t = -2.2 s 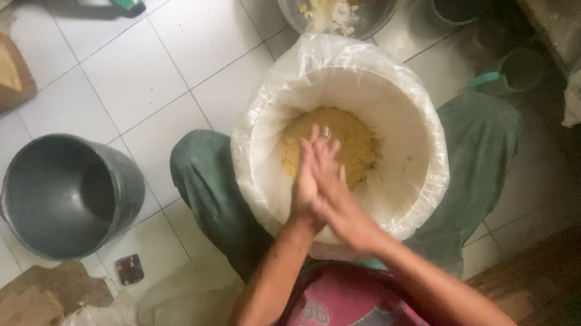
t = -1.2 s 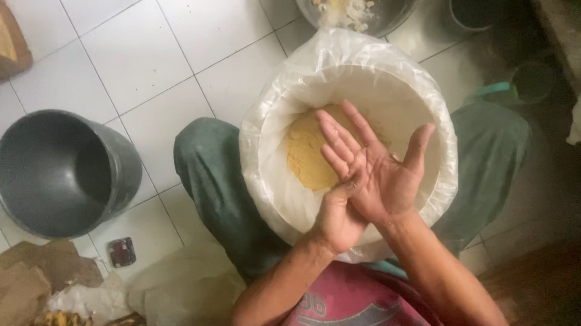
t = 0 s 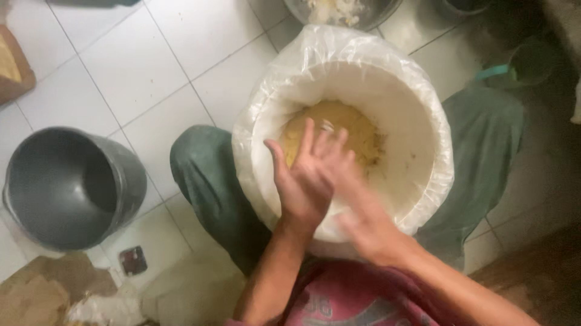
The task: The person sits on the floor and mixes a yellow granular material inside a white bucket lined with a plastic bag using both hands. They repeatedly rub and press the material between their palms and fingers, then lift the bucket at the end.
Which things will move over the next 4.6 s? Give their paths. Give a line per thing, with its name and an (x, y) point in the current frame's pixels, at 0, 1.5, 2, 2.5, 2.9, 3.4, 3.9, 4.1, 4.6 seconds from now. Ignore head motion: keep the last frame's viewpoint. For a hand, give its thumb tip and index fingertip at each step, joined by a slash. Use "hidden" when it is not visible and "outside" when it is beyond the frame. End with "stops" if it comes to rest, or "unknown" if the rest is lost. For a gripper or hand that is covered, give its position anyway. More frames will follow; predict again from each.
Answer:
left hand: (262, 143)/(312, 115) (331, 158)/(324, 121) (341, 154)/(303, 118) (341, 187)/(363, 150) (394, 163)/(371, 119) (395, 181)/(391, 123) (402, 198)/(399, 141) (425, 217)/(405, 179) (394, 162)/(372, 105)
right hand: (338, 199)/(331, 148) (365, 235)/(382, 139) (336, 290)/(311, 201) (329, 254)/(284, 228) (338, 185)/(307, 166) (353, 228)/(317, 158) (334, 193)/(309, 168) (324, 179)/(289, 158) (326, 152)/(317, 124)

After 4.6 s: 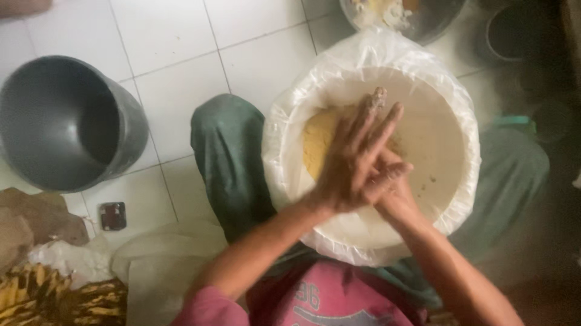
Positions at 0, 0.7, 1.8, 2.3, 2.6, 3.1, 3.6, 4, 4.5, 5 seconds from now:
left hand: (426, 183)/(416, 123) (317, 133)/(387, 107) (337, 170)/(365, 122) (307, 131)/(339, 117) (296, 128)/(331, 112) (335, 144)/(375, 122) (349, 188)/(376, 150) (336, 201)/(356, 146) (275, 137)/(328, 104) (413, 187)/(413, 127)
right hand: (356, 157)/(348, 127) (354, 175)/(349, 129) (355, 174)/(428, 115) (439, 235)/(459, 131) (367, 177)/(376, 131) (468, 149)/(389, 104) (427, 209)/(460, 111) (385, 180)/(457, 88) (352, 136)/(380, 76) (439, 147)/(374, 128)

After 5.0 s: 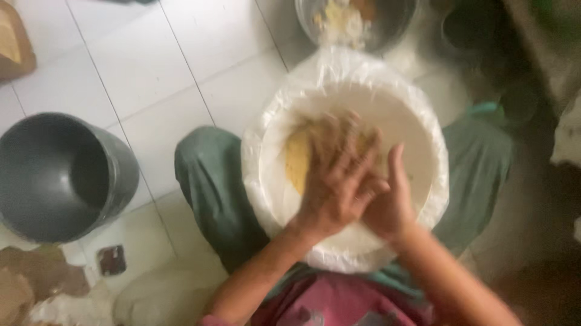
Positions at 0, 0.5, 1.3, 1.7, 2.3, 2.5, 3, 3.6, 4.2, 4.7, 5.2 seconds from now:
white bucket: (346, 164) (346, 164) (346, 164) (346, 164) (346, 164) (346, 164) (350, 169) (360, 167) (313, 122) (282, 134) (282, 134)
clear plastic bag of yellow granules: (345, 159) (345, 159) (345, 159) (345, 159) (345, 159) (345, 159) (349, 164) (364, 168) (308, 123) (292, 123) (295, 130)
left hand: (388, 186)/(377, 131) (366, 175)/(366, 134) (360, 169)/(359, 137) (356, 192)/(354, 154) (363, 191)/(348, 145) (297, 161)/(325, 139) (253, 172)/(264, 164) (305, 208)/(300, 181) (253, 138)/(246, 118) (261, 170)/(259, 148) (282, 153)/(282, 140)
right hand: (406, 145)/(346, 136) (405, 175)/(416, 132) (319, 199)/(320, 154) (290, 244)/(314, 180) (352, 201)/(351, 159) (326, 230)/(326, 170) (445, 203)/(411, 201) (421, 171)/(491, 137) (366, 144)/(380, 125) (367, 166)/(374, 152) (335, 177)/(338, 174)

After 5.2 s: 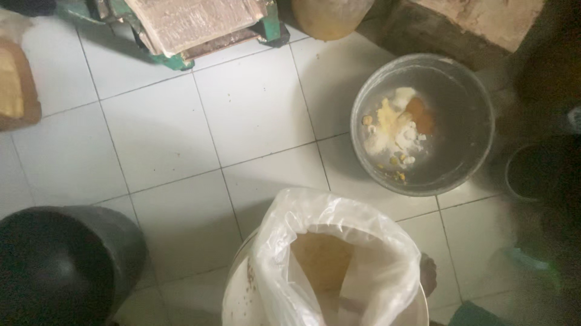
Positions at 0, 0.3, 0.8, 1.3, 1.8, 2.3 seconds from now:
clear plastic bag of yellow granules: (332, 263) (333, 275) outside outside outside outside
left hand: outside/(320, 291) outside/(326, 311) outside (325, 279)/(303, 246) (310, 254)/(259, 229) (329, 270)/(336, 283)
right hand: (368, 319)/(366, 300) outside/(341, 319) outside outside (306, 248)/(344, 219) (343, 319)/outside

